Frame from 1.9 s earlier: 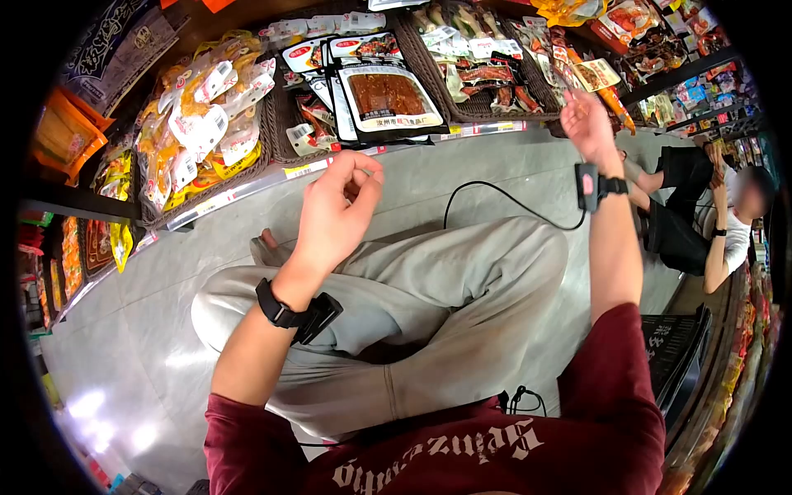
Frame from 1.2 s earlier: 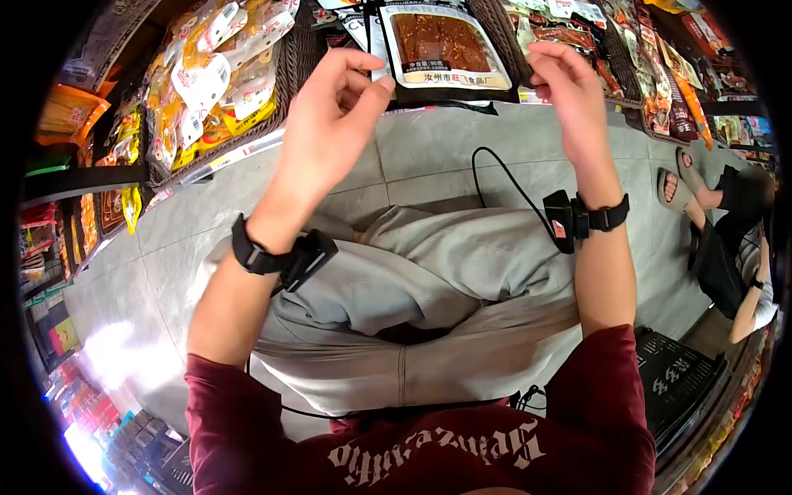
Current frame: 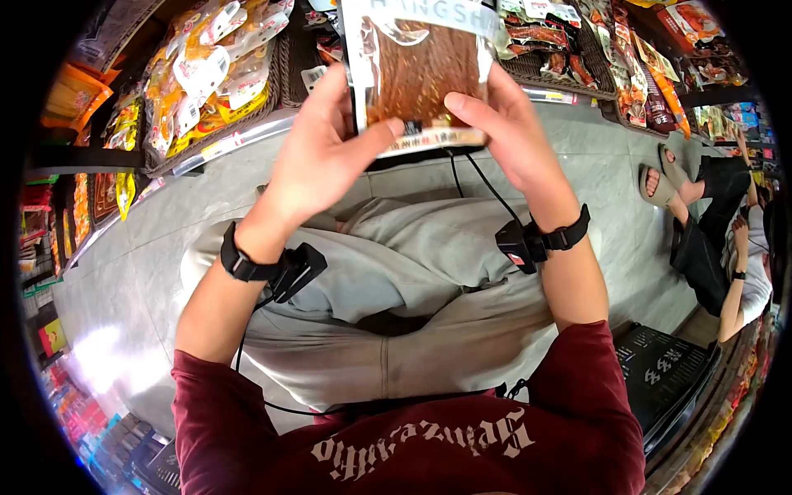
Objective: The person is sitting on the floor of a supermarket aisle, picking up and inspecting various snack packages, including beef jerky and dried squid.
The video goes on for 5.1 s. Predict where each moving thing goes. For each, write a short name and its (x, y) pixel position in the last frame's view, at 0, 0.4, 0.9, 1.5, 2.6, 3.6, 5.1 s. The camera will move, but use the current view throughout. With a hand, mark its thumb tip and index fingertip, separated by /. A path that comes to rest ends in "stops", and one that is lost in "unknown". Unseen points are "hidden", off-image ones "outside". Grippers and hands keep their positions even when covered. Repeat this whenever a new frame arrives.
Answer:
black-and-white packet of brown jerky-like snack: (421, 64) (430, 88) (434, 88) (426, 98) (432, 62) (400, 38) (400, 38)
left hand: (399, 128)/(389, 72) (411, 134)/(396, 107) (410, 138)/(401, 106) (407, 138)/(393, 108) (398, 120)/(374, 80) (398, 126)/(402, 107) (403, 126)/(395, 114)
right hand: (445, 100)/(442, 64) (420, 117)/(411, 101) (418, 118)/(411, 101) (410, 123)/(401, 113) (432, 96)/(432, 79) (495, 59)/(494, 46) unknown

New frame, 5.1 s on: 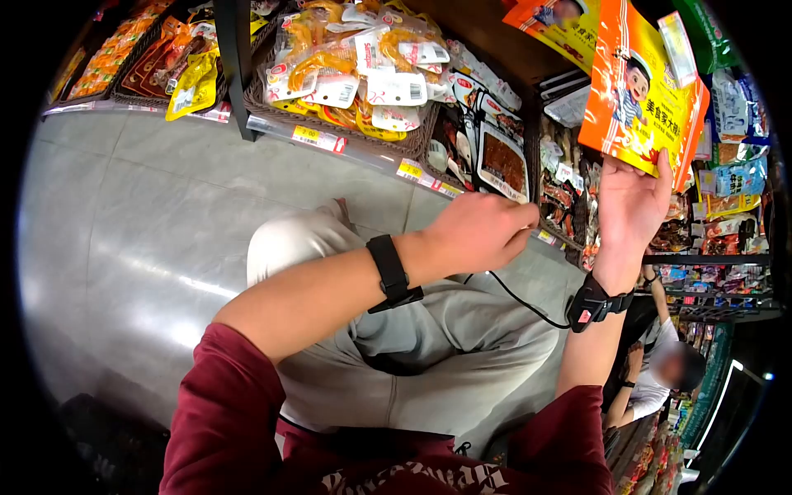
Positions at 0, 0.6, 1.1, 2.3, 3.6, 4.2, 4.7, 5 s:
yellow-and-orange snack pouch: (643, 93) (551, 170) (549, 212) (493, 201) (517, 194) (515, 211) (513, 205) (516, 212)
left hand: (517, 234)/(516, 224) (506, 193)/(502, 172) (499, 230)/(496, 208) (504, 275)/(510, 255) (512, 220)/(510, 220) (499, 244)/(496, 245) (495, 243)/(495, 236) (502, 230)/(504, 219)
right hand: (659, 154)/(650, 131) (554, 205)/(548, 191) (549, 225)/(544, 221) (525, 246)/(519, 217) (531, 233)/(541, 222) (545, 232)/(539, 217) (537, 228)/(534, 216) (532, 231)/(516, 218)

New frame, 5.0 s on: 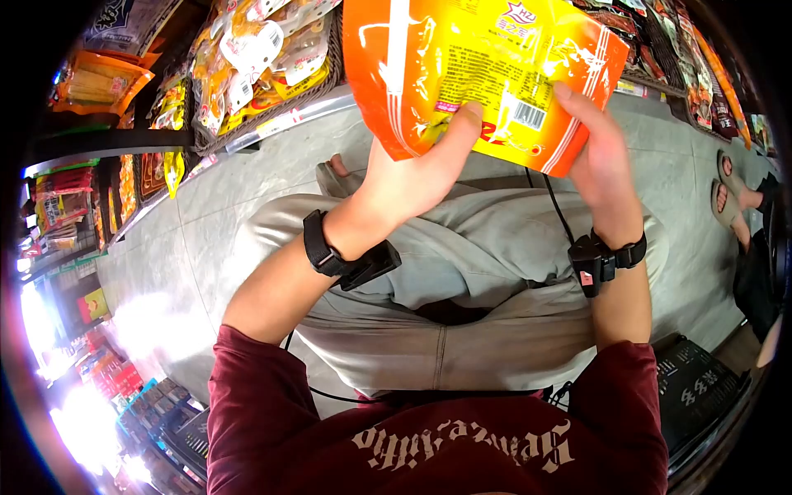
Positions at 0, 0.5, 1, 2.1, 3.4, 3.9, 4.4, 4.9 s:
yellow-and-orange snack pouch: (485, 72) (493, 63) (505, 57) (501, 76) (468, 49) (506, 60) (487, 38) (503, 64)
left hand: (470, 111)/(470, 92) (469, 100)/(460, 76) (415, 60)/(398, 39) (477, 101)/(467, 86) (453, 76)/(454, 64) (493, 127)/(488, 97) (471, 105)/(464, 82) (479, 124)/(473, 92)
right hand: (562, 87)/(535, 76) (538, 98)/(526, 76) (534, 97)/(534, 73) (517, 110)/(508, 90) (531, 89)/(526, 72) (528, 92)/(524, 74) (526, 90)/(552, 59) (472, 173)/(518, 53)

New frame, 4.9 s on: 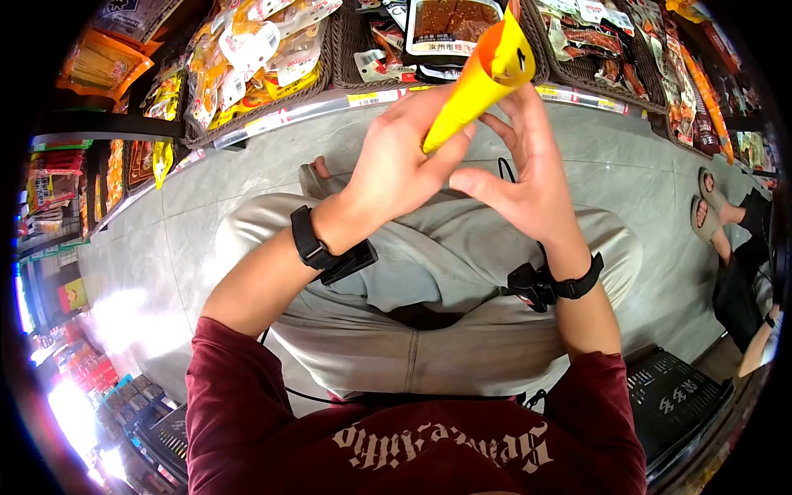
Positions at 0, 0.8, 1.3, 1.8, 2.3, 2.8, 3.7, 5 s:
yellow-and-orange snack pouch: (485, 77) (538, 84) (516, 86) (490, 57) (494, 70) (494, 76) (496, 78) (498, 84)
left hand: (458, 132)/(455, 101) (486, 189)/(500, 132) (462, 110)/(458, 80) (453, 99)/(431, 94) (455, 104)/(444, 93) (460, 106)/(439, 101) (461, 109)/(438, 106) (465, 114)/(439, 107)
right hand: (449, 176)/(500, 66) (560, 111)/(546, 85) (578, 96)/(571, 71) unknown

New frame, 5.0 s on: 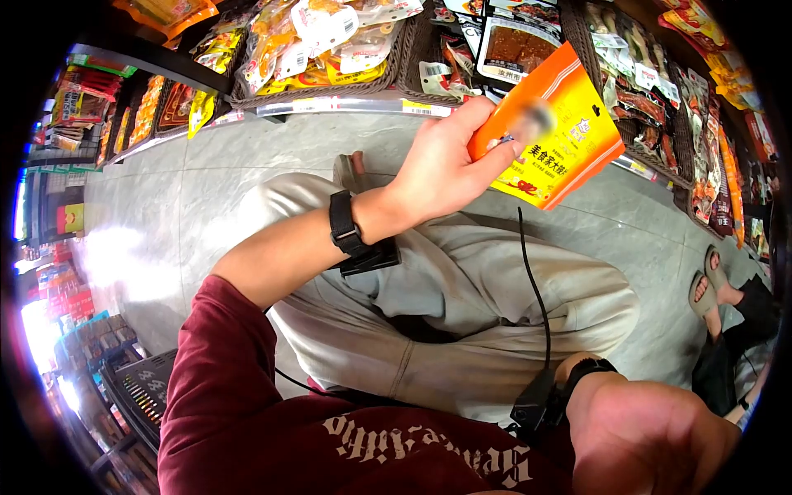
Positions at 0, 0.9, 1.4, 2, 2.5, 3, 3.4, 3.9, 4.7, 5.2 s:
yellow-and-orange snack pouch: (551, 130) (551, 132) (550, 130) (550, 133) (550, 129) (552, 111) (517, 89) (512, 85) (551, 140) (557, 137)
left hand: (513, 149)/(491, 136) (513, 151)/(492, 138) (512, 149)/(489, 138) (513, 151)/(490, 139) (512, 149)/(490, 138) (508, 133)/(492, 119) (479, 90)/(471, 77) (442, 64)/(457, 61) (490, 160)/(481, 141) (507, 180)/(508, 152)

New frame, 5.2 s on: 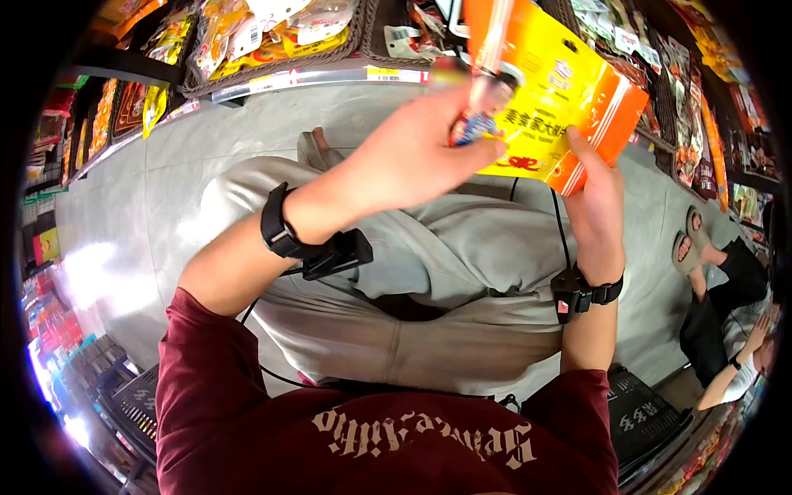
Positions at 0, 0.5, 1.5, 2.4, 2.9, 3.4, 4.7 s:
yellow-and-orange snack pouch: (544, 101) (589, 116) (578, 104) (579, 103) (569, 107) (570, 119) (555, 94)
left hand: (496, 149)/(494, 118) (509, 164)/(519, 141) (404, 434)/(464, 476) (493, 354)/(524, 360) (417, 388)/(442, 393) outside (506, 93)/(487, 100)
right hand: (569, 132)/(562, 114) (579, 131)/(570, 118) (584, 135)/(577, 126) (570, 147)/(586, 137) (571, 167)/(586, 147) (568, 161)/(583, 138) (580, 134)/(575, 113)

